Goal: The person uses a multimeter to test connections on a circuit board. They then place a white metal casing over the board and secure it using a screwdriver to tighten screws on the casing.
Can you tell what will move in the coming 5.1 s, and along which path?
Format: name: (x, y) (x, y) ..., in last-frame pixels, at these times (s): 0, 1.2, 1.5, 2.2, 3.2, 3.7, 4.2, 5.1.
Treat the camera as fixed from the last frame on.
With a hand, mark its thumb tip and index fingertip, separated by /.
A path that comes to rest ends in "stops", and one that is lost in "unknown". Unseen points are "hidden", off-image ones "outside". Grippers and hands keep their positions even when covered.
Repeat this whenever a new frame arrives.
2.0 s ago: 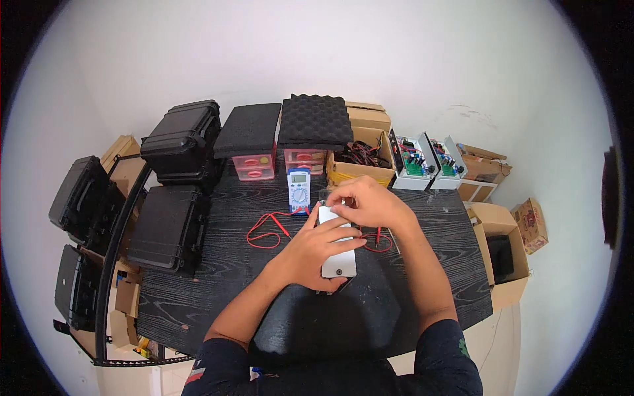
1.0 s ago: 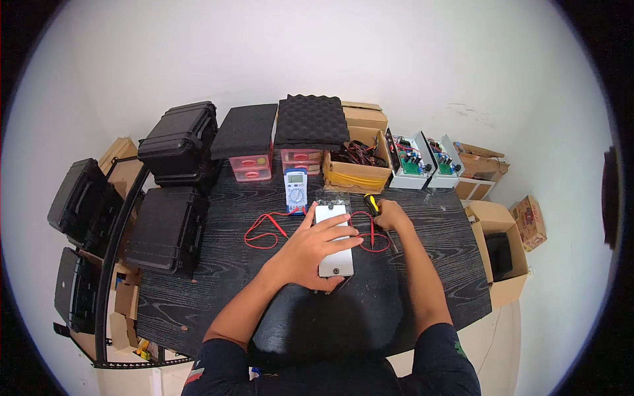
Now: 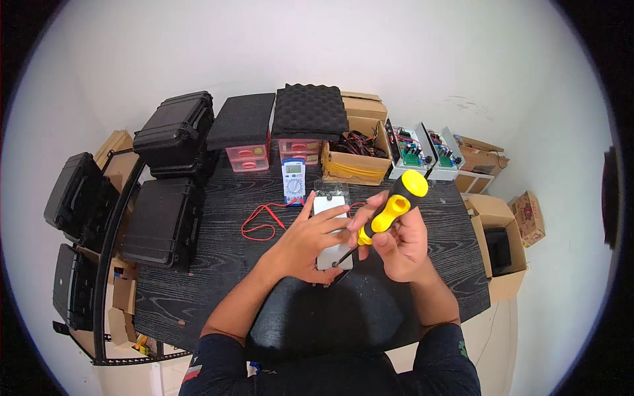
yellow and black screwdriver: (372, 229) (350, 226) (351, 225) (358, 230) (349, 149) (341, 151) stops
left hand: (335, 271)/(352, 242) (333, 272)/(348, 239) (331, 273)/(347, 244) (334, 271)/(355, 220) (337, 270)/(361, 233) stops
right hand: (376, 236)/(370, 197) (349, 242)/(340, 208) (348, 243)/(339, 199) (345, 249)/(338, 200) (340, 153)/(338, 140) (333, 154)/(330, 143) (328, 150)/(334, 139) (330, 150)/(337, 138)

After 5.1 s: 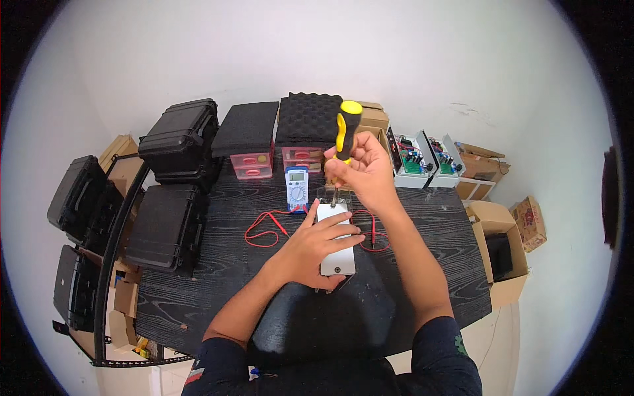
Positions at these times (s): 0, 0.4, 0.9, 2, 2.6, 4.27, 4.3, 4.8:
white metal casing: (337, 244) (337, 243) (336, 243) hidden hidden (347, 257) (343, 260) (325, 269)
yellow and black screwdriver: (343, 155) (343, 154) (346, 155) (337, 155) (339, 154) (393, 222) stops
right hand: (334, 158)/(340, 146) (339, 155)/(341, 146) (339, 158)/(336, 146) (333, 158)/(334, 148) (336, 155)/(335, 145) (389, 237)/(381, 224) (385, 238)/(378, 228) (354, 256)/(357, 244)

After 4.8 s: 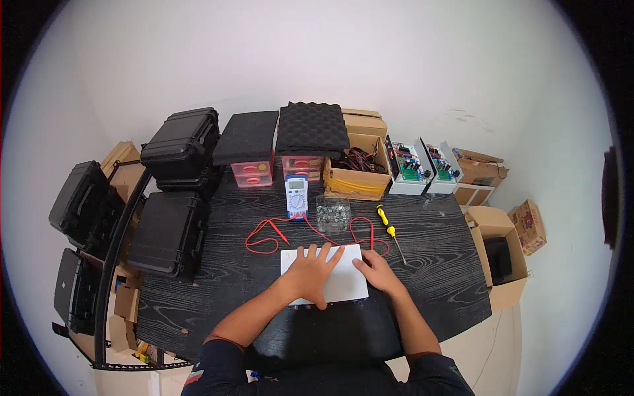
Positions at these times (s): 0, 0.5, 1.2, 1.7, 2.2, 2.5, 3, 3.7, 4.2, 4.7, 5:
white metal casing: (324, 275) (324, 278) (324, 266) (324, 252) stops
small dark screw: hidden hidden hidden hidden hidden hidden hidden (350, 224) (327, 278) stops
left hand: (319, 304)/(340, 246) (336, 296)/(341, 232) (323, 284)/(338, 241) (323, 289)/(345, 259) (327, 285)/(347, 262) (333, 284)/(349, 263) (336, 288)/(346, 263) (338, 300)/(348, 264) (335, 303)/(347, 260) stops
right hand: (352, 263)/(356, 251) (337, 304)/(342, 250) (329, 295)/(317, 235) (332, 295)/(338, 213) (338, 292)/(337, 216) (344, 209)/(346, 194) (335, 202)/(337, 203) (350, 232)/(353, 225) (335, 286)/(335, 278) (334, 286)/(331, 276) (331, 287)/(331, 273)

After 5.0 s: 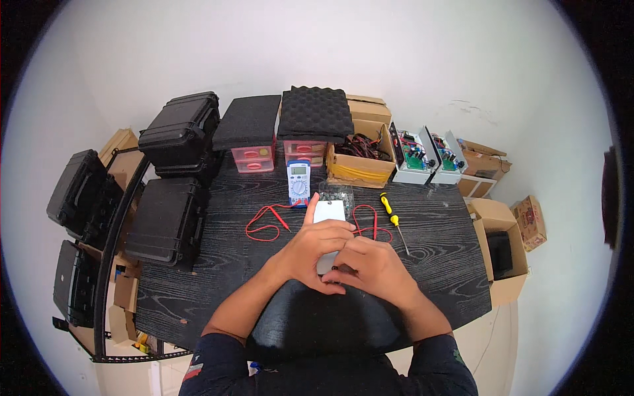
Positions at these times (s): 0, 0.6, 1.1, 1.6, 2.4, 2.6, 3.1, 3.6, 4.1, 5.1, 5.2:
small dark screw: hidden hidden hidden hidden hidden hidden (329, 192) (322, 202) stops
left hand: (339, 291)/(355, 248) (339, 292)/(355, 248) (336, 287)/(349, 252) (340, 284)/(350, 252) (343, 282)/(352, 253) (342, 284)/(354, 251) (315, 184)/(336, 191) (315, 179)/(340, 194) (315, 179)/(340, 193) (328, 252)/(341, 223) (340, 269)/(353, 241)
right hand: (334, 277)/(335, 263) (336, 279)/(340, 266) (344, 221)/(354, 221) (336, 195)/(336, 194) (339, 200)/(337, 197) (339, 195)/(334, 192) (338, 192)/(333, 184) (329, 206)/(325, 200) (327, 206)/(327, 198) (384, 208)/(393, 198) (387, 214)/(396, 204)

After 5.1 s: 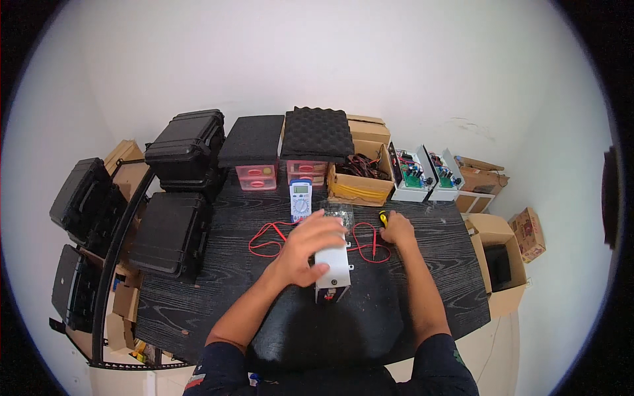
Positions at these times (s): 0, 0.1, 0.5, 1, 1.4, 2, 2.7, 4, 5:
yellow and black screwdriver: (390, 231) (391, 232) (384, 191) (361, 171) (358, 175) (351, 171) (339, 172) stops
left hand: (331, 266)/(342, 239) (341, 282)/(353, 256) (338, 285)/(353, 263) stops
right hand: (383, 226)/(392, 216) (386, 232)/(395, 222) (388, 187)/(385, 177) (368, 163)/(364, 145) (365, 168)/(359, 147) (346, 171)/(350, 151) (339, 173)/(340, 154) (334, 169)/(341, 159) (332, 174)/(340, 160)

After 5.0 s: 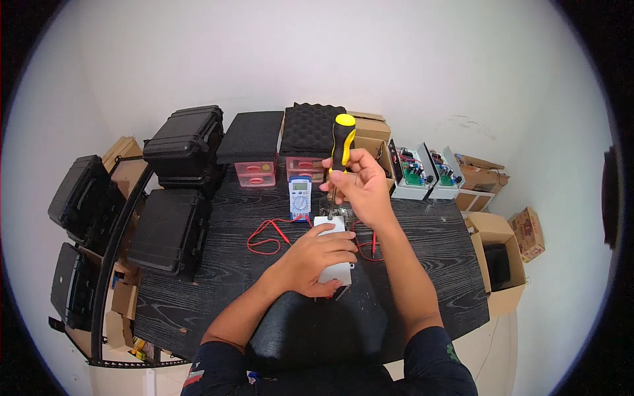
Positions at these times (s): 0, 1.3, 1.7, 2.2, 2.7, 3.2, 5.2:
yellow and black screwdriver: (337, 171) (386, 200) (369, 244) (367, 246) (370, 250) (352, 244) (357, 244)
right hand: (332, 172)/(340, 157) (401, 194)/(378, 179) (378, 250)/(354, 230) (371, 254)/(353, 233) (359, 261)/(350, 234) (354, 256)/(347, 221) (343, 265)/(342, 223)

